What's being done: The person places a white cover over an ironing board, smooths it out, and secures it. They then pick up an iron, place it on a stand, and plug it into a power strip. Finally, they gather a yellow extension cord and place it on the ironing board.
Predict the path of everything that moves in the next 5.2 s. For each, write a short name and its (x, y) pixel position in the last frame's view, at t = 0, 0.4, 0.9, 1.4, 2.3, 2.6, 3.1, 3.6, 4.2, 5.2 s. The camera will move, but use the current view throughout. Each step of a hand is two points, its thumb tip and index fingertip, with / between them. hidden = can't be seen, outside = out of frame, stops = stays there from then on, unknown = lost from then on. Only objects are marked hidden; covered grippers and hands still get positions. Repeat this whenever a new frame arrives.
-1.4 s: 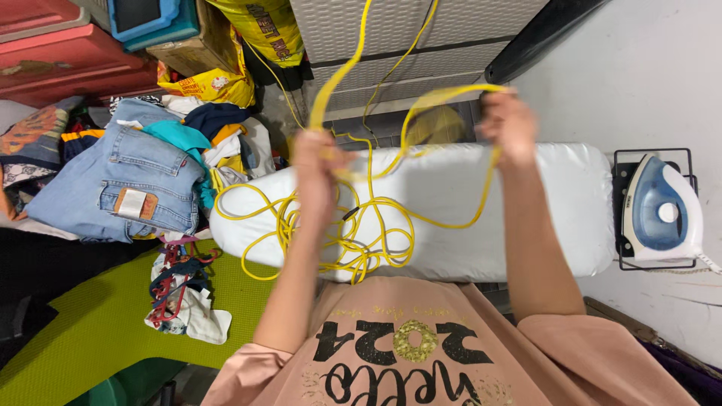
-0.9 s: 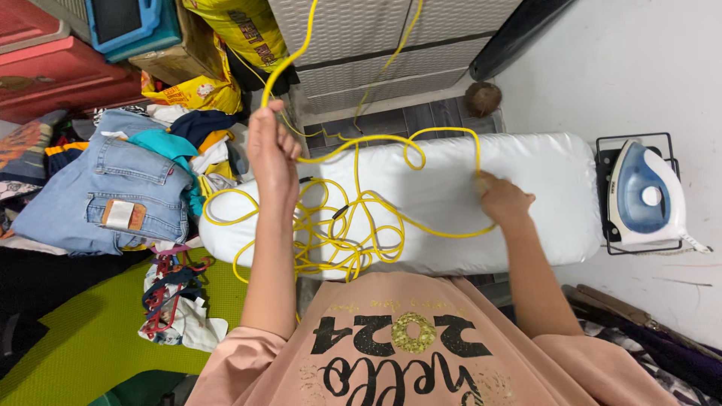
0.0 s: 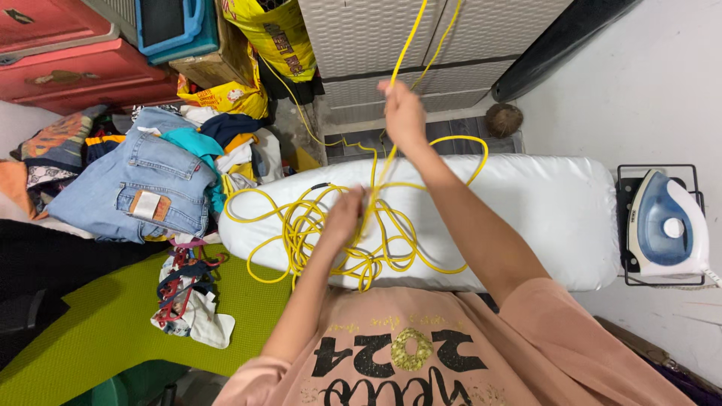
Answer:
yellow extension cord: (338, 231) (349, 231) (348, 231) (342, 233) (340, 239) (351, 241) (341, 245) (325, 250) (310, 255) (185, 140)
left hand: (356, 186)/(362, 195) (376, 103)/(348, 89) (339, 175)/(337, 178) (353, 212)/(351, 216) (374, 134)/(352, 107) (371, 147)/(377, 125) (326, 188)/(311, 168) (298, 238)/(260, 231) (324, 239)/(308, 228) (173, 142)/(152, 128)
right hand: (389, 91)/(383, 91) (354, 233)/(348, 230) (383, 128)/(388, 110) (378, 81)/(382, 68) (348, 248)/(351, 248) (370, 207)/(364, 200) (415, 189)/(424, 171) (399, 230)/(406, 224) (317, 262)/(329, 224) (293, 189)/(288, 152)

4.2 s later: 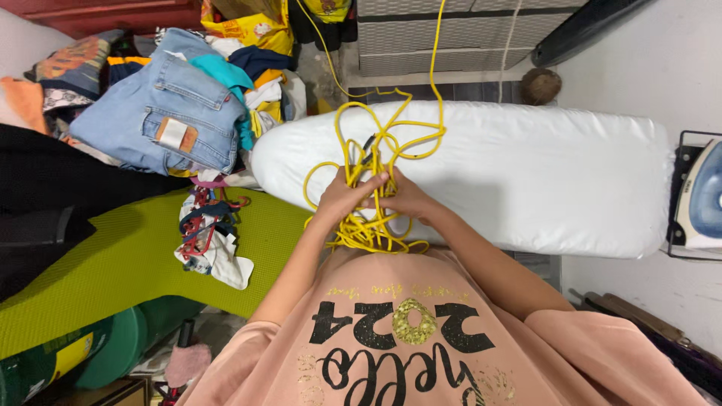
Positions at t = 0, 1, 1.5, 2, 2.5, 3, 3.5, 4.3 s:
yellow extension cord: (367, 192) (265, 40) outside outside outside outside outside outside
left hand: (381, 178)/(356, 171) (249, 43)/(228, 24) outside outside outside outside outside (454, 162)/(437, 123)
right hand: (366, 205)/(376, 171) (358, 121)/(352, 83) outside outside outside outside outside (468, 147)/(476, 125)

